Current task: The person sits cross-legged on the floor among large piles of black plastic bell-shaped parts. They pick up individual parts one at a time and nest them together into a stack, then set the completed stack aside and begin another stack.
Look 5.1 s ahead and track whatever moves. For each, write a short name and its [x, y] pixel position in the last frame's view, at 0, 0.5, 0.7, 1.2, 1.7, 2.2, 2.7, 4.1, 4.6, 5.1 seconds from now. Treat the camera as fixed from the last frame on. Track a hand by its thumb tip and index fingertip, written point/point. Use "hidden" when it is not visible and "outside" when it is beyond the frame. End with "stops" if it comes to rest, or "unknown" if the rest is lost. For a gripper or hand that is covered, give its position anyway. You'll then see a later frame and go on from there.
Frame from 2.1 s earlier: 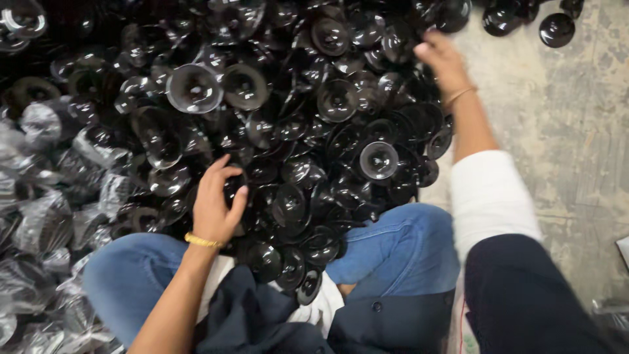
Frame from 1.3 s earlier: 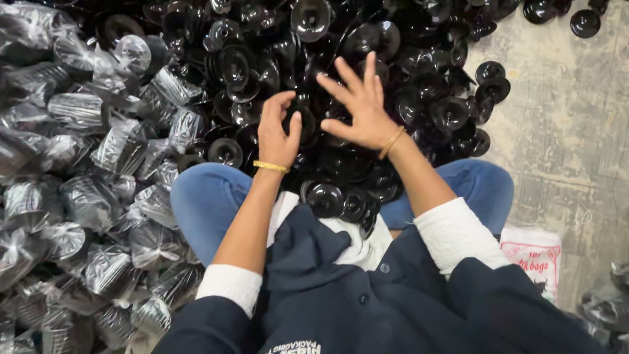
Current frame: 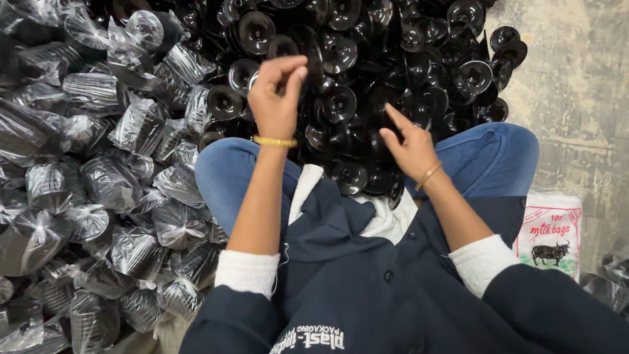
stack of nested black plastic parts: [291, 79] [328, 92] [336, 86] [299, 70] [330, 78] [338, 81] [324, 81] [329, 87] stops
black plastic bell-shaped part: [385, 106] [362, 74] [347, 81] hidden hidden hidden hidden hidden hidden hidden
black plastic bell-shaped part: hidden hidden hidden hidden [362, 56] [342, 78] hidden hidden hidden hidden
black plastic bell-shaped part: hidden hidden hidden hidden hidden hidden hidden [366, 78] [353, 73] hidden
left hand: [300, 72]/[298, 62] [335, 89]/[337, 81] [332, 88]/[333, 82] [282, 67]/[285, 61] [320, 76]/[322, 63] [325, 80]/[327, 57] [336, 87]/[325, 55] [348, 96]/[335, 65] [353, 98]/[337, 63] [346, 94]/[329, 61]
right hand: [385, 134]/[389, 108] [379, 73]/[382, 70] [354, 91]/[358, 82] [323, 63]/[333, 27] [364, 73]/[367, 32] [358, 100]/[339, 51] [375, 67]/[365, 44] [370, 86]/[369, 76] [359, 85]/[357, 68] [352, 110]/[337, 79]

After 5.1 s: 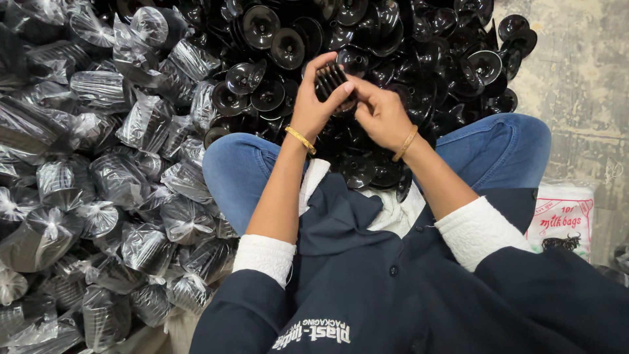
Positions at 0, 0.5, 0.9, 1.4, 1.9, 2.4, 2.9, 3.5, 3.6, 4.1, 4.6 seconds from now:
stack of nested black plastic parts: [332, 82] [322, 76] [328, 80] [323, 77] [318, 71] [318, 72] [334, 79] [325, 76] [324, 76] [334, 82] [333, 77]
black plastic bell-shaped part: hidden [421, 78] [399, 72] hidden hidden hidden hidden hidden hidden hidden hidden
black plastic bell-shaped part: hidden hidden hidden hidden [395, 98] [392, 101] [354, 66] hidden hidden hidden hidden
left hand: [351, 87]/[334, 55] [345, 78]/[327, 54] [349, 83]/[334, 58] [340, 78]/[327, 52] [337, 71]/[323, 47] [337, 72]/[321, 46] [350, 82]/[339, 57] [345, 76]/[333, 55] [343, 78]/[331, 57] [350, 85]/[342, 64] [338, 73]/[334, 54]
right hand: [358, 104]/[342, 73] [417, 85]/[422, 72] [401, 70]/[402, 62] [353, 94]/[336, 64] [378, 124]/[383, 93] [383, 128]/[383, 100] [361, 66]/[360, 52] [405, 54]/[419, 24] [426, 47]/[459, 19] [381, 66]/[376, 55] [378, 100]/[386, 75]

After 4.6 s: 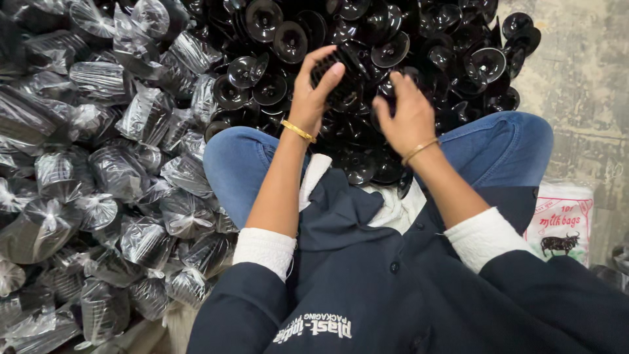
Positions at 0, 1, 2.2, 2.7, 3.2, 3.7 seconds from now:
stack of nested black plastic parts: [335, 73] [338, 74] [358, 83] [353, 73] [356, 76] [359, 75]
black plastic bell-shaped part: [401, 85] [365, 61] hidden hidden hidden hidden
left hand: [341, 68]/[337, 50] [350, 76]/[347, 58] [358, 90]/[359, 69] [329, 61]/[345, 58] [327, 58]/[350, 54] [330, 61]/[351, 54]
right hand: [380, 97]/[389, 71] [376, 64]/[371, 50] [388, 54]/[373, 29] [398, 57]/[388, 41] [388, 79]/[386, 47] [377, 86]/[385, 45]

